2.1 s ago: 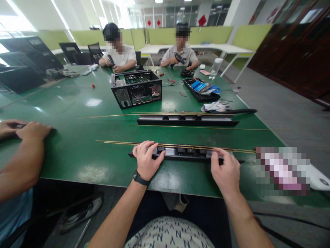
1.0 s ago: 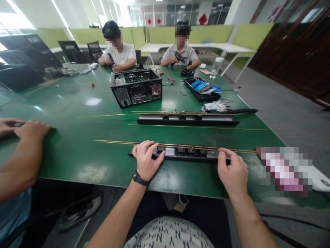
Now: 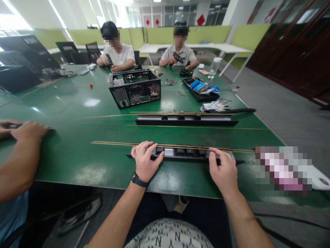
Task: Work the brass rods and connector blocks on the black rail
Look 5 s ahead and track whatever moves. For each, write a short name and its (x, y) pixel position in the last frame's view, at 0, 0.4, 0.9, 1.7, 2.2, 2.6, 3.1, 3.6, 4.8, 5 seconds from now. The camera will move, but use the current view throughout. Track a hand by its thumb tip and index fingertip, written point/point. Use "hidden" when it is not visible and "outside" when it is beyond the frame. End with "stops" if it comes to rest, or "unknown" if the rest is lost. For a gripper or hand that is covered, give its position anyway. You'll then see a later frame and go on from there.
long thin brass rod: (177, 147) (179, 147) (179, 146) (179, 146) (179, 146) (179, 146) (180, 146) (178, 147) (184, 138) (185, 134)
left hand: (161, 151)/(157, 146) (161, 152)/(158, 145) (161, 151)/(157, 145) (162, 151)/(157, 145) (162, 151)/(157, 145) (162, 151)/(157, 145) (161, 151)/(157, 144) (161, 151)/(157, 144) (164, 143)/(159, 135) (164, 139)/(160, 131)
right hand: (211, 153)/(209, 149) (218, 153)/(216, 150) (218, 154)/(217, 150) (217, 153)/(217, 150) (217, 153)/(217, 149) (216, 153)/(217, 149) (216, 154)/(217, 149) (216, 154)/(217, 150) (214, 141)/(214, 139) (213, 134)/(212, 134)

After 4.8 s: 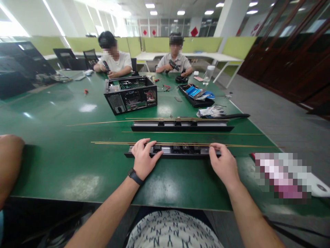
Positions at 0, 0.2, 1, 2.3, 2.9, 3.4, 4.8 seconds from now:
long thin brass rod: (180, 145) (182, 140) (183, 136) (185, 138) (189, 138) (185, 137) (181, 138)
left hand: (160, 150)/(155, 142) (161, 146)/(156, 138) (162, 139)/(160, 131) (162, 142)/(159, 134) stops
right hand: (211, 147)/(211, 145) (210, 141)/(209, 141) (208, 135)/(208, 135) (210, 137)/(210, 138) (219, 137)/(218, 138) (206, 138)/(205, 138) (202, 139)/(201, 137)

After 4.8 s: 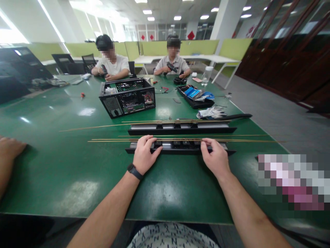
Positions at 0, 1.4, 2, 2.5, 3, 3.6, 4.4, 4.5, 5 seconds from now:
right hand: (203, 143)/(203, 140) (203, 143)/(201, 140) (211, 141)/(209, 141) (206, 142)/(205, 140) (203, 143)/(202, 140) (213, 141)/(211, 141) (212, 141)/(210, 141) (214, 141)/(212, 141) (206, 142)/(205, 140)

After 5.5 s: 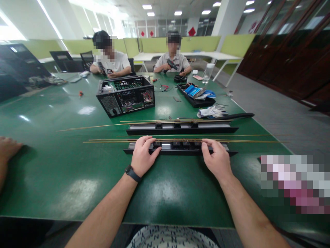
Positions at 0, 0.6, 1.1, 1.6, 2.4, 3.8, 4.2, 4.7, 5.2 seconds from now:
long thin brass rod: (179, 142) (184, 141) (178, 142) (179, 141) (185, 141) (162, 141) (158, 142) (153, 142) (154, 141)
right hand: (204, 144)/(202, 140) (212, 142)/(210, 141) (202, 144)/(201, 140) (207, 142)/(205, 141) (221, 140)/(220, 140) (211, 141)/(209, 141) (214, 140)/(212, 140) (211, 141)/(209, 140) (206, 142)/(204, 140)

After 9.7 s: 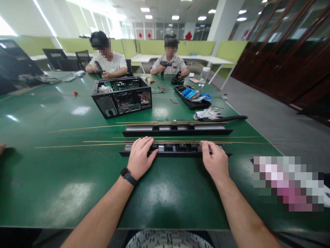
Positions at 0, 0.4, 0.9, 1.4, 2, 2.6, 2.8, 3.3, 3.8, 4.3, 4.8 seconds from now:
long thin brass rod: (150, 144) (152, 144) (155, 144) (154, 144) (157, 144) (159, 144) (160, 144) (162, 144) (165, 144) (165, 144) (167, 143)

